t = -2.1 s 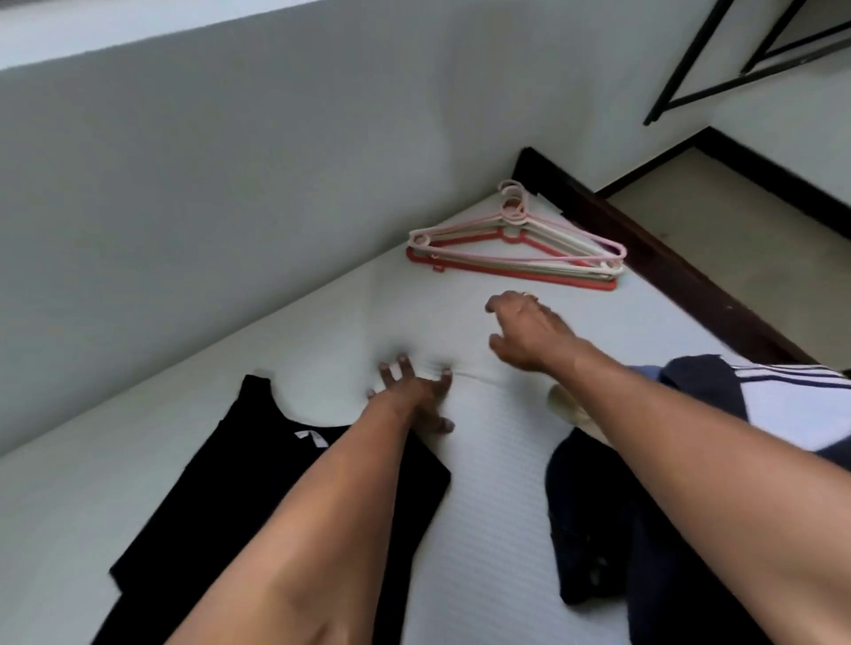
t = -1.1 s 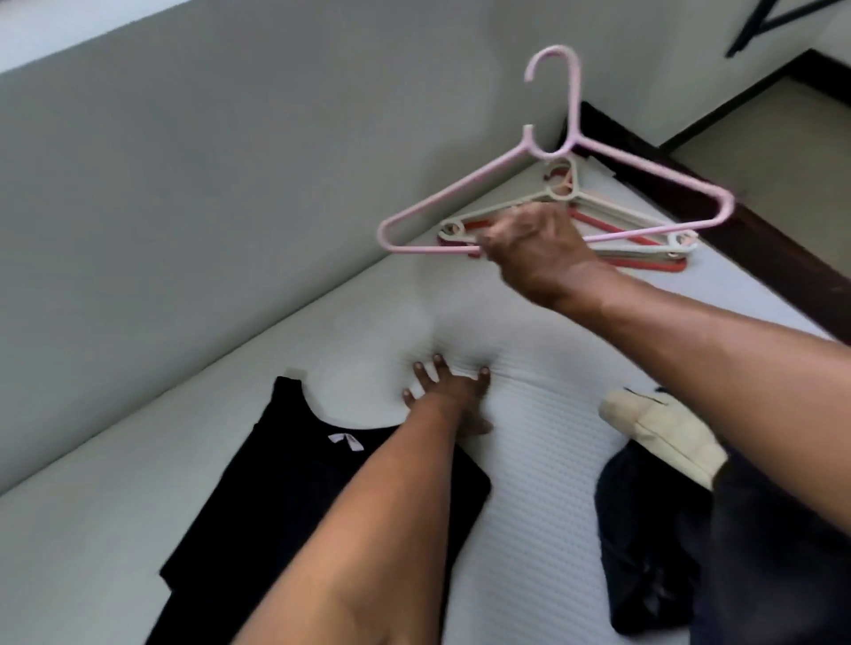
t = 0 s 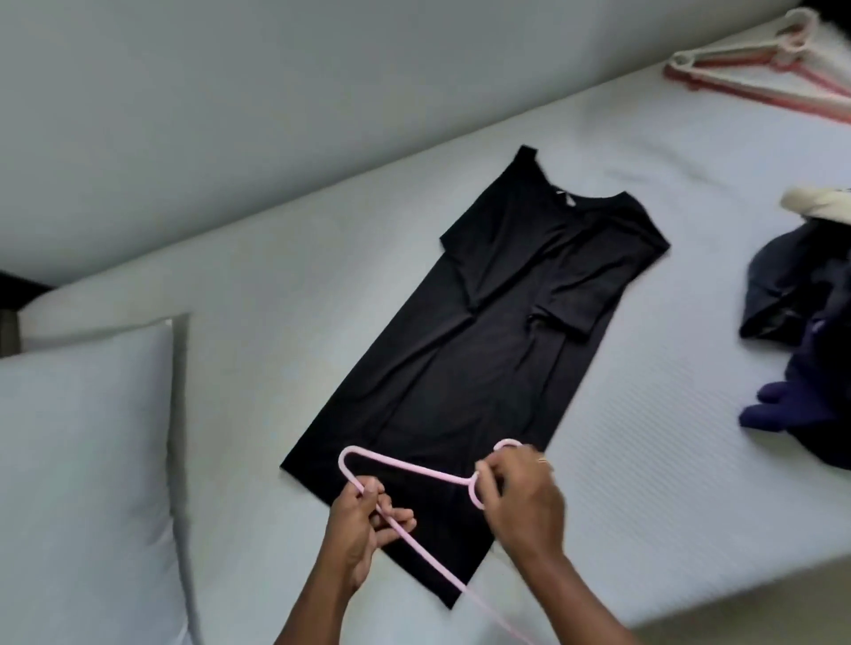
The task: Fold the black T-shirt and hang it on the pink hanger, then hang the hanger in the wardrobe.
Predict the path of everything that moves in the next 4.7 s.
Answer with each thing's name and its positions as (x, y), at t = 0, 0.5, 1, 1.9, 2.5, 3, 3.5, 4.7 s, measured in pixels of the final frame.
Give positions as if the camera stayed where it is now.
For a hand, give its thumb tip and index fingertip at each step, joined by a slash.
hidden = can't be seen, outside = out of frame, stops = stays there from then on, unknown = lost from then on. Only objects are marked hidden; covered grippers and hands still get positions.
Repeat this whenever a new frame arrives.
pink plastic hanger: (445, 519) (376, 484) (400, 434) (444, 413) (449, 419) (438, 431) (425, 437) (406, 460)
black T-shirt: (479, 356) (479, 356) (473, 354) (497, 326) (495, 318) (492, 317) (492, 317) (496, 322)
left hand: (374, 485)/(383, 494) (301, 470)/(309, 474) (323, 474)/(323, 481) (418, 438)/(409, 451) (470, 405)/(472, 415) (396, 424)/(442, 421) (393, 413)/(409, 421) (378, 407)/(395, 429)
right hand: (483, 467)/(492, 470) (414, 420)/(406, 436) (426, 407)/(423, 402) (460, 396)/(456, 389) (467, 404)/(460, 394) (457, 450)/(450, 433) (472, 452)/(440, 429) (426, 292)/(450, 304)

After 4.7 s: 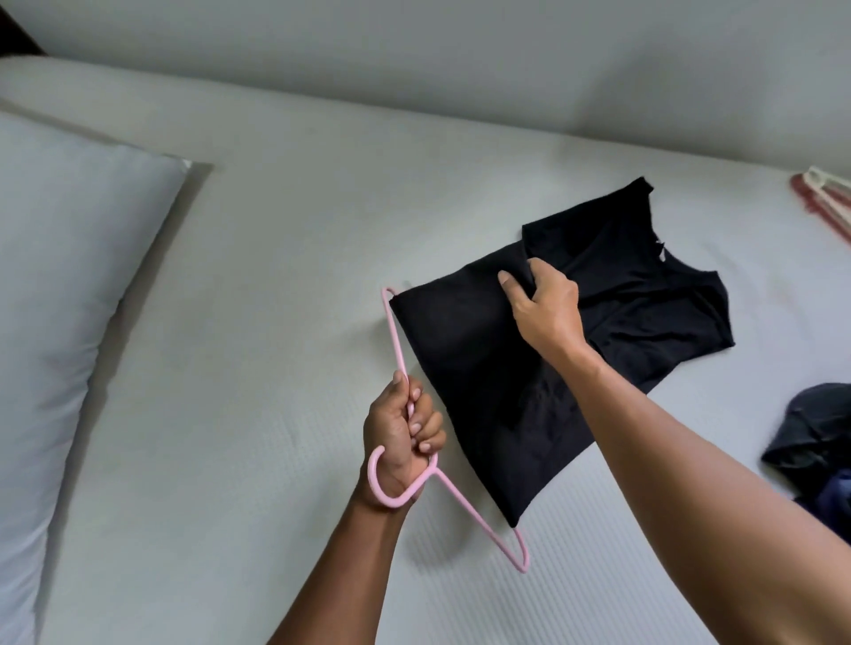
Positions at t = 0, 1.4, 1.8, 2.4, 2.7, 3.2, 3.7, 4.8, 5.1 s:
pink plastic hanger: (432, 446) (499, 437) (575, 412) (578, 401) (584, 399) (596, 371) (591, 363) (588, 362) (582, 358)
black T-shirt: (565, 339) (585, 321) (625, 327) (612, 322) (613, 324) (610, 322) (598, 320) (611, 322) (604, 318)
left hand: (401, 371)/(414, 403) (452, 365)/(477, 387) (520, 335)/(548, 357) (538, 338)/(563, 357) (538, 336)/(564, 356) (550, 308)/(576, 328) (547, 303)/(572, 318) (547, 301)/(571, 315) (543, 300)/(566, 314)
right hand: (506, 272)/(525, 297) (582, 386)/(590, 402) (722, 327)/(716, 308) (628, 254)/(623, 259) (561, 271)/(588, 283) (662, 195)/(650, 203) (648, 209)/(648, 212) (625, 210)/(625, 203) (639, 197)/(633, 195)

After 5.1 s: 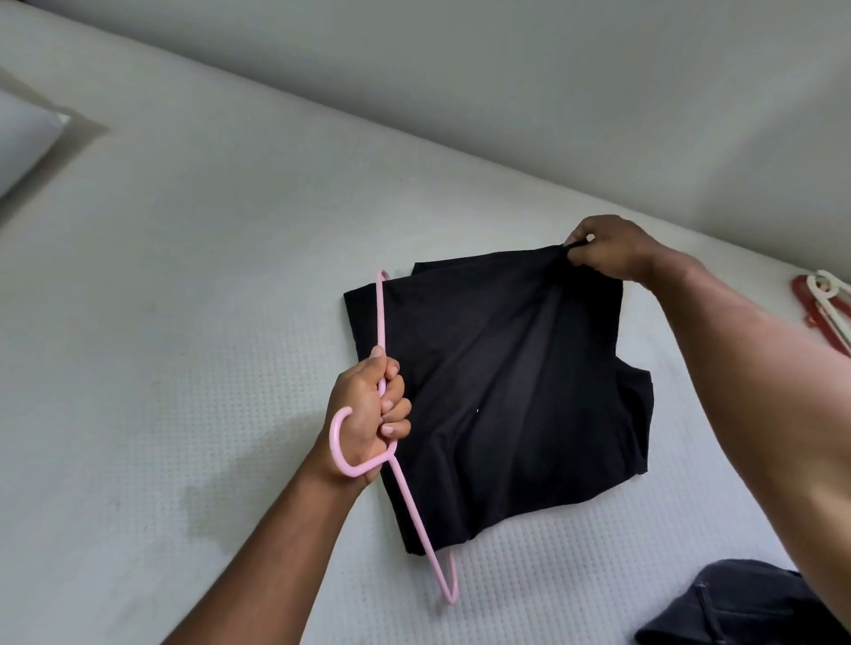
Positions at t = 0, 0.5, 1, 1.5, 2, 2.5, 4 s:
pink plastic hanger: (399, 442) (415, 447) (412, 450) (409, 456) (394, 464) (328, 433) hidden
left hand: (382, 355)/(391, 381) (395, 361)/(406, 385) (395, 363)/(406, 387) (393, 366)/(403, 392) (383, 377)/(397, 405) (245, 409)/(292, 409) unknown
right hand: (572, 258)/(568, 253) (683, 359)/(673, 358) (632, 471)/(641, 481) (664, 465)/(681, 470) (541, 444)/(538, 425) (236, 489)/(287, 434) unknown

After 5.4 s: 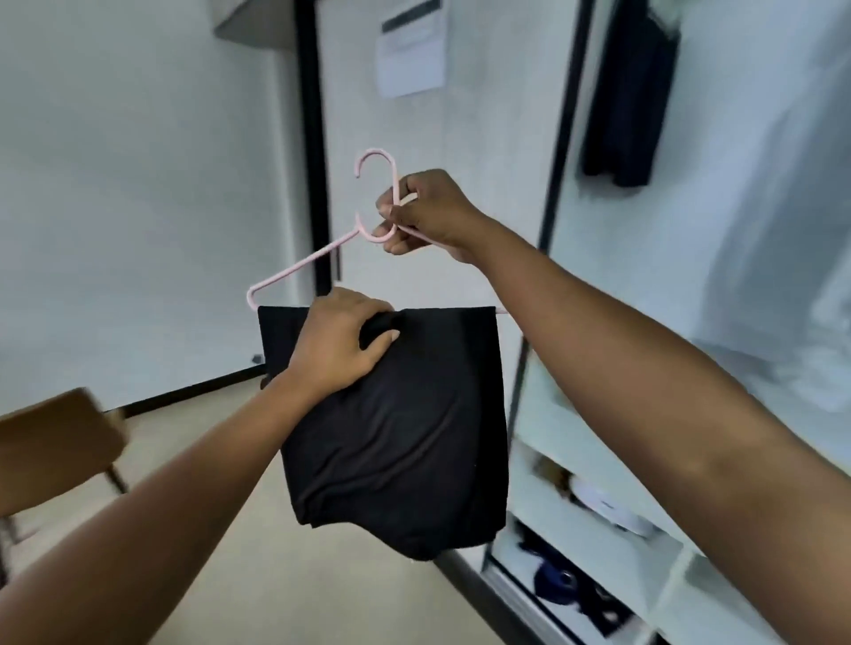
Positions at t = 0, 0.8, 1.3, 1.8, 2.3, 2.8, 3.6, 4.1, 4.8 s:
pink plastic hanger: (379, 266) (706, 124) (756, 86) (731, 26) outside outside outside outside outside
black T-shirt: (396, 426) (677, 279) (709, 208) (698, 144) (736, 97) (726, 76) (647, 88) (629, 102) (622, 114)
left hand: (395, 331)/(392, 318) (668, 123)/(659, 96) (717, 66)/(703, 89) (708, 17)/(694, 41) outside outside outside outside outside
right hand: (392, 216)/(390, 217) (741, 72)/(740, 78) (778, 52)/(786, 43) outside outside outside outside outside (639, 15)/(632, 7)

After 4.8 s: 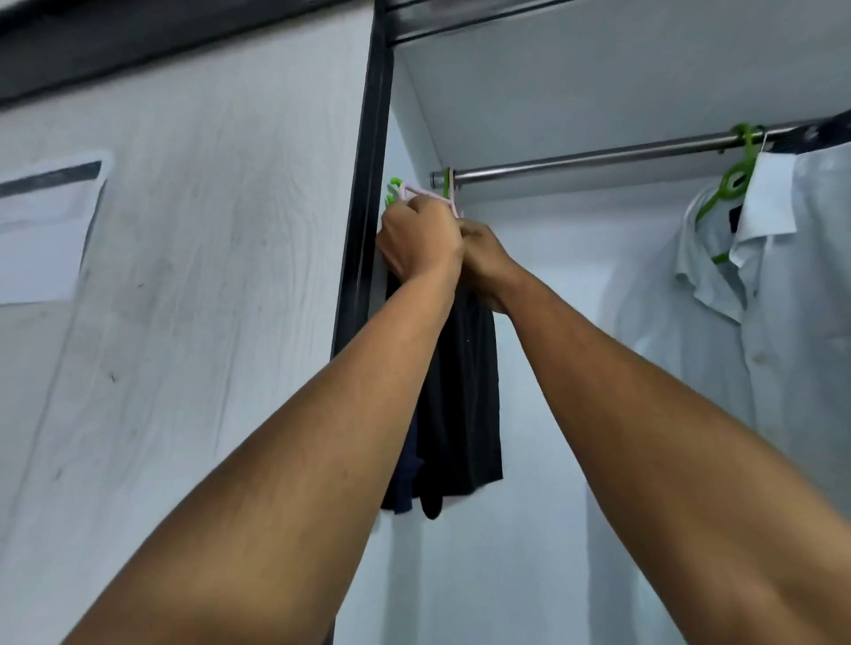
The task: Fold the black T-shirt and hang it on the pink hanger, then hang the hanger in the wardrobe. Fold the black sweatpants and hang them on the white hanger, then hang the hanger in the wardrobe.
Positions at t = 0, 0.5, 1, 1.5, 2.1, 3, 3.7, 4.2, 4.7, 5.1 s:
pink plastic hanger: (445, 206) (546, 218) hidden hidden hidden hidden hidden hidden hidden hidden
black T-shirt: (461, 392) (616, 396) (636, 468) hidden hidden hidden hidden hidden hidden hidden
left hand: (411, 205)/(431, 208) (527, 490)/(528, 484) unknown
right hand: (451, 256)/(437, 247) (585, 516)/(568, 466) unknown

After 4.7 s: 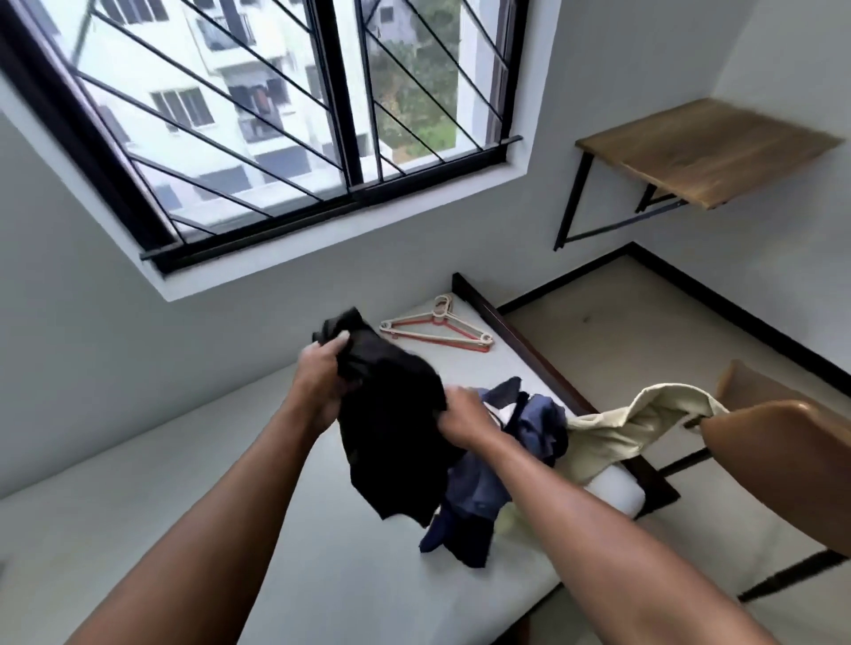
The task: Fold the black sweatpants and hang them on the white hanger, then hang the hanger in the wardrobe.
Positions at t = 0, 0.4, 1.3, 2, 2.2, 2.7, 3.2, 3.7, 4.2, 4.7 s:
black sweatpants with white stripes: (388, 419) (334, 467) outside outside outside outside outside outside outside outside
left hand: (350, 337)/(356, 335) (253, 457)/(277, 390) unknown
right hand: (438, 413)/(436, 414) (270, 352)/(281, 361) outside unknown

